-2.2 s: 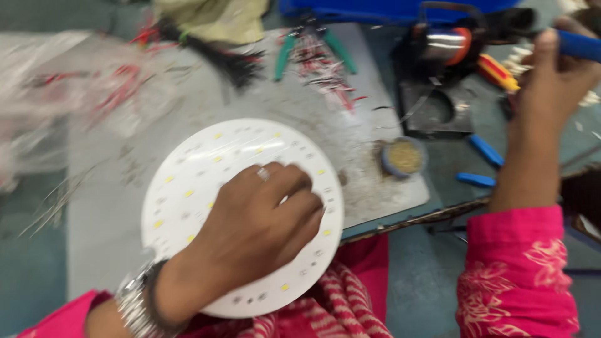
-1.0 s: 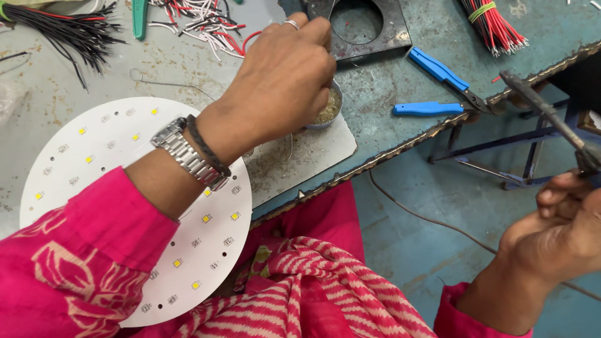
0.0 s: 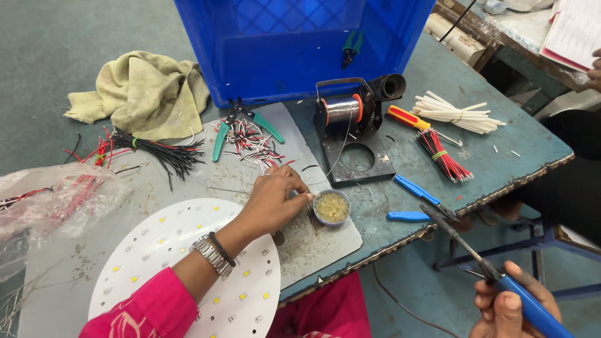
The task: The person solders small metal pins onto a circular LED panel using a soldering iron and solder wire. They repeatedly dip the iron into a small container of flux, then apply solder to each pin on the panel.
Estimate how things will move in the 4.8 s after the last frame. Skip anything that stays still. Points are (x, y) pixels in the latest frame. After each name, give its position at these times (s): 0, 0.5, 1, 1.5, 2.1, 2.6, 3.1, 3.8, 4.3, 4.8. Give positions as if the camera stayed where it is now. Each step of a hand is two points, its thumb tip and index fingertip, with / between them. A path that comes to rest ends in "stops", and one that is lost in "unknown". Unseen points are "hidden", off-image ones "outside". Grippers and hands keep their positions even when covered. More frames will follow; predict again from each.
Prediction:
blue-handled soldering iron: (495, 274) (487, 270) (492, 266) (477, 249) (473, 275) (480, 277) (433, 249) (361, 286) (346, 286) (333, 292)
left hand: (308, 199)/(303, 198) (305, 200)/(301, 196) (300, 205)/(297, 203) (259, 256)/(258, 253) (314, 209)/(310, 207) (296, 216)/(294, 214) (161, 337)/(154, 331) outside outside outside
right hand: (508, 291)/(510, 278) (501, 282)/(502, 276) (515, 276)/(511, 263) (517, 253)/(492, 227) (497, 302)/(491, 284) (502, 302)/(496, 285) (453, 251)/(451, 234) (369, 280)/(372, 263) (350, 280)/(358, 263) (329, 289)/(339, 276)

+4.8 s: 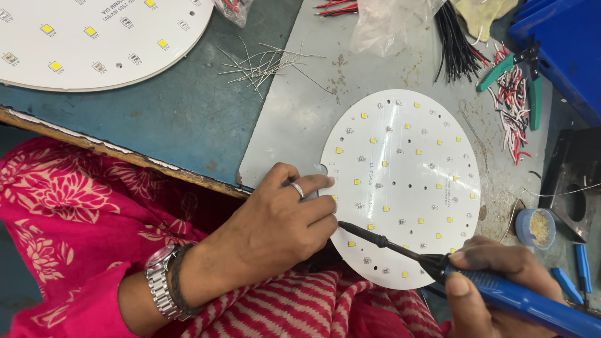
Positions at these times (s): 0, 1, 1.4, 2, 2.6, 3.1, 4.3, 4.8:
blue-handled soldering iron: (451, 271) (441, 285) (438, 284) (434, 279) (453, 281) outside hidden hidden
blue-handled flush cutters: (577, 280) (577, 280) (577, 280) (577, 280) (577, 280) (577, 280) hidden (450, 281)
left hand: (321, 226)/(313, 228) (323, 225)/(309, 227) (323, 229)/(307, 227) (324, 227)/(309, 227) (320, 226)/(311, 224) (279, 225)/(286, 211) (298, 226)/(307, 217) (324, 228)/(321, 222)
right hand: (454, 268)/(466, 265) (440, 288)/(460, 275) (434, 289)/(455, 273) (426, 282)/(446, 270) (459, 280)/(473, 270) outside unknown

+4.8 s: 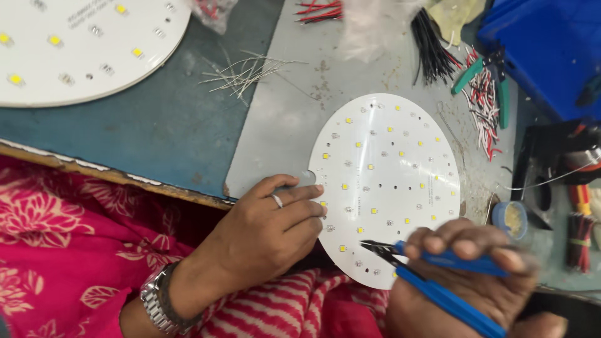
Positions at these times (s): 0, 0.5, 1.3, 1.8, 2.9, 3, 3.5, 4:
blue-handled flush cutters: (437, 274) (414, 258) (408, 263) (520, 281) (574, 256) stops
small blue flux container: (511, 219) (511, 219) (511, 219) (511, 219) (511, 219) (511, 219) (511, 219) (454, 258)
left hand: (314, 233)/(311, 226) (330, 236)/(325, 235) (330, 241)/(325, 237) (317, 236)/(320, 226) (338, 239)/(339, 232) (339, 237)/(342, 231) (364, 240)/(369, 236) (361, 248)/(366, 242)
right hand: (559, 334)/(490, 284) (534, 309)/(460, 257) (527, 311)/(450, 264) outside/(564, 265) (498, 231)/(538, 226) (504, 238)/(539, 231) (423, 225)/(508, 200) (379, 264)/(483, 259)

